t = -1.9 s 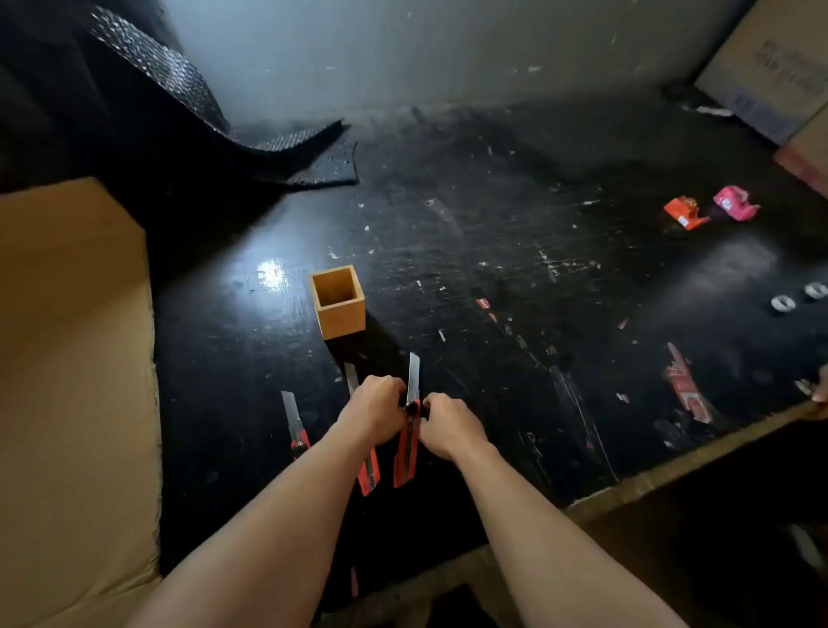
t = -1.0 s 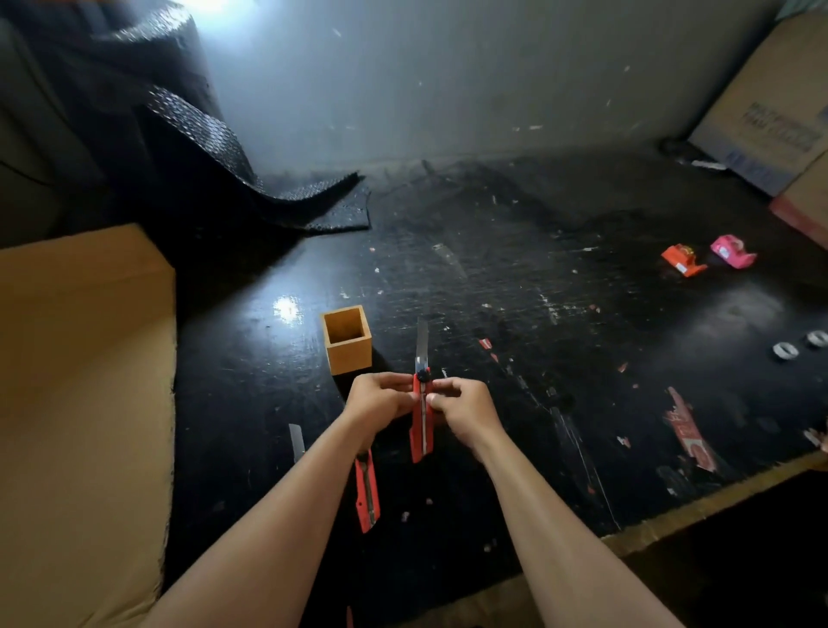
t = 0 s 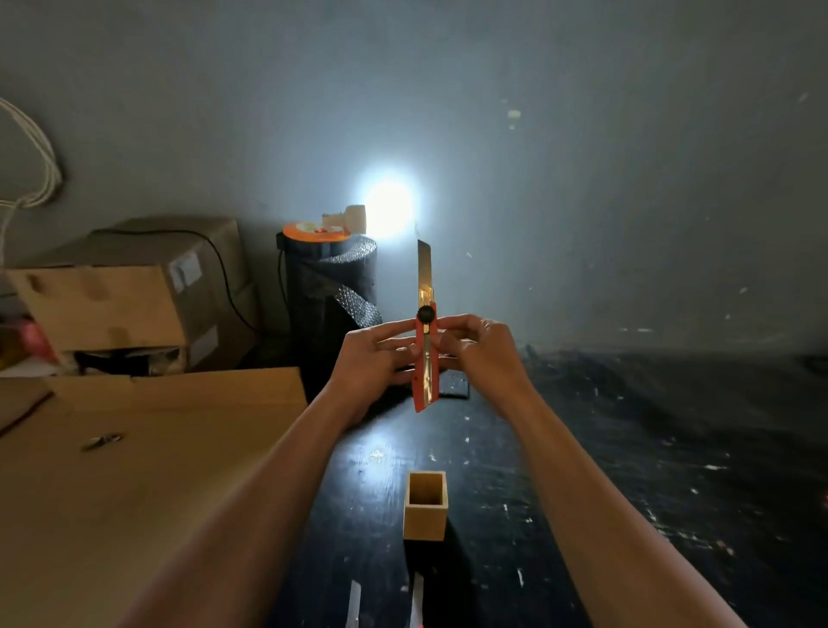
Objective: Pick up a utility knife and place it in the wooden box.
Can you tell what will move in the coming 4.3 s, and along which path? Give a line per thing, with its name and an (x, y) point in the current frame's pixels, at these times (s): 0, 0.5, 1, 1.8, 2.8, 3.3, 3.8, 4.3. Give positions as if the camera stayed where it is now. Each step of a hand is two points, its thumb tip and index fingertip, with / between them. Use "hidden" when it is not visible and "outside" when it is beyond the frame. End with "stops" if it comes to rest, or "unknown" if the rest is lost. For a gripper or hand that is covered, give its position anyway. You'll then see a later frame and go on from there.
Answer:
red utility knife: (426, 347) (445, 333) (445, 318) (444, 301) (450, 306) (447, 316) (446, 383) (436, 435)
left hand: (419, 353)/(426, 328) (436, 332)/(442, 306) (428, 315)/(438, 289) (429, 300)/(433, 271) (438, 304)/(438, 276) (435, 315)/(437, 287) (433, 383)/(440, 365) (417, 475)/(410, 450)
right hand: (437, 339)/(435, 328) (449, 299)/(439, 288) (451, 312)/(440, 299) (441, 330)/(451, 315) (454, 331)/(447, 321) (454, 325)/(456, 313) (449, 348)/(451, 341) (438, 418)/(442, 415)

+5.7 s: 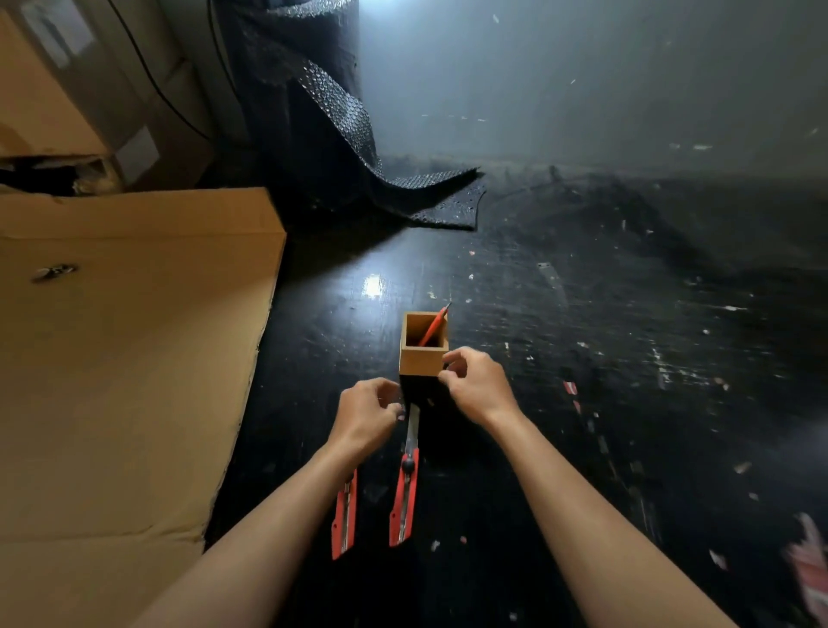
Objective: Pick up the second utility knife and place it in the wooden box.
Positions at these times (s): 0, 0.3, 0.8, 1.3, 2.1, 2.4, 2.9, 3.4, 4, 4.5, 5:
red utility knife: (406, 486) (406, 486) (410, 512) (433, 409) (491, 206) (475, 172) (497, 153) (490, 149) (477, 154) (457, 188) (445, 240)
left hand: (399, 403)/(399, 386) (395, 478)/(399, 459) (400, 507)/(406, 481) (410, 395)/(414, 369) (443, 230)/(459, 191) (433, 207)/(445, 159) (453, 188)/(464, 139) (450, 185)/(465, 132) (447, 185)/(458, 137) (429, 215)/(441, 172) (430, 259)/(430, 232)
right hand: (442, 371)/(443, 359) (426, 468)/(425, 447) (409, 508)/(409, 487) (424, 402)/(424, 379) (480, 159)/(468, 154) (463, 209)/(455, 207) (468, 220)/(463, 206) (475, 208)/(467, 184) (472, 217)/(457, 200) (457, 207)/(463, 171) (454, 201)/(453, 194)

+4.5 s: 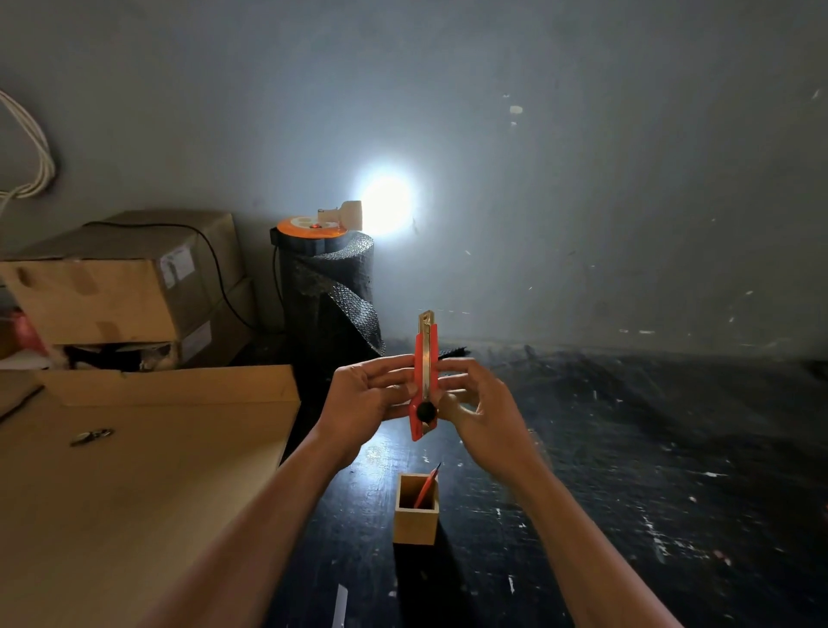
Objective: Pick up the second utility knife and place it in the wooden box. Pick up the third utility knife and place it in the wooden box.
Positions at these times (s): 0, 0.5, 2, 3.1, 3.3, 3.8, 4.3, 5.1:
red utility knife: (424, 375) (425, 409) (409, 479) stops
red utility knife: (340, 607) (340, 607) (340, 607) outside outside (373, 537) (423, 408) (433, 375)
left hand: (411, 390)/(419, 363) (415, 421)/(415, 401) (411, 506)/(404, 481) outside outside (382, 556)/(389, 523) (418, 425)/(426, 391) (417, 386)/(425, 352)
right hand: (428, 385)/(430, 364) (431, 380)/(431, 375) (423, 460)/(425, 448) outside outside (393, 545)/(393, 522) (435, 377)/(430, 365) (439, 384)/(433, 371)

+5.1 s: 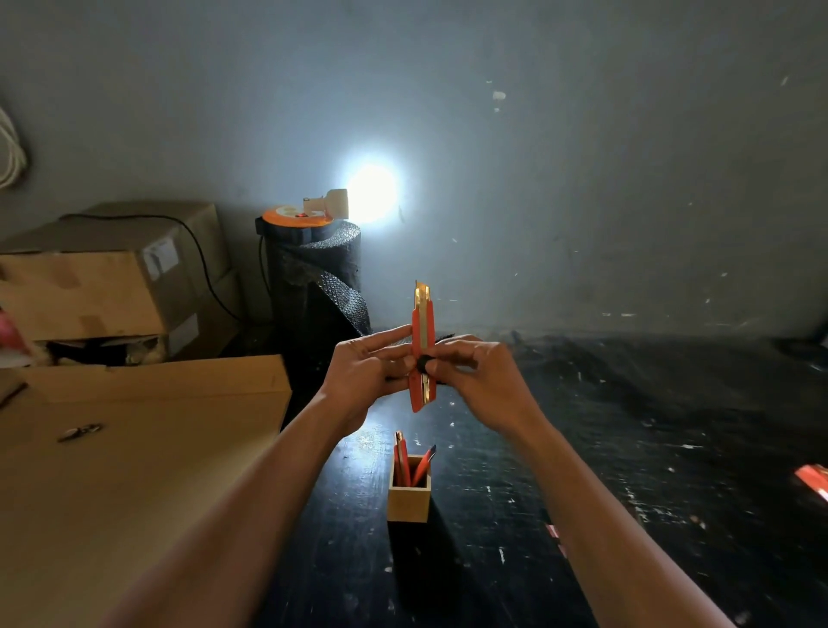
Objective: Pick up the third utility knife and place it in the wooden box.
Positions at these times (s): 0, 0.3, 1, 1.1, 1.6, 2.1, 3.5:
red utility knife: (423, 347) (420, 344) (425, 335) (426, 334) (426, 335) (416, 351) (419, 450)
left hand: (407, 365)/(415, 333) (410, 361)/(418, 328) (415, 350)/(417, 318) (416, 351)/(419, 317) (416, 353)/(417, 319) (404, 367)/(408, 337) (403, 486)/(386, 459)
right hand: (428, 362)/(423, 350) (427, 376)/(420, 363) (429, 362)/(432, 346) (430, 363)/(430, 353) (430, 363)/(426, 348) (424, 363)/(426, 350) (424, 451)/(421, 447)

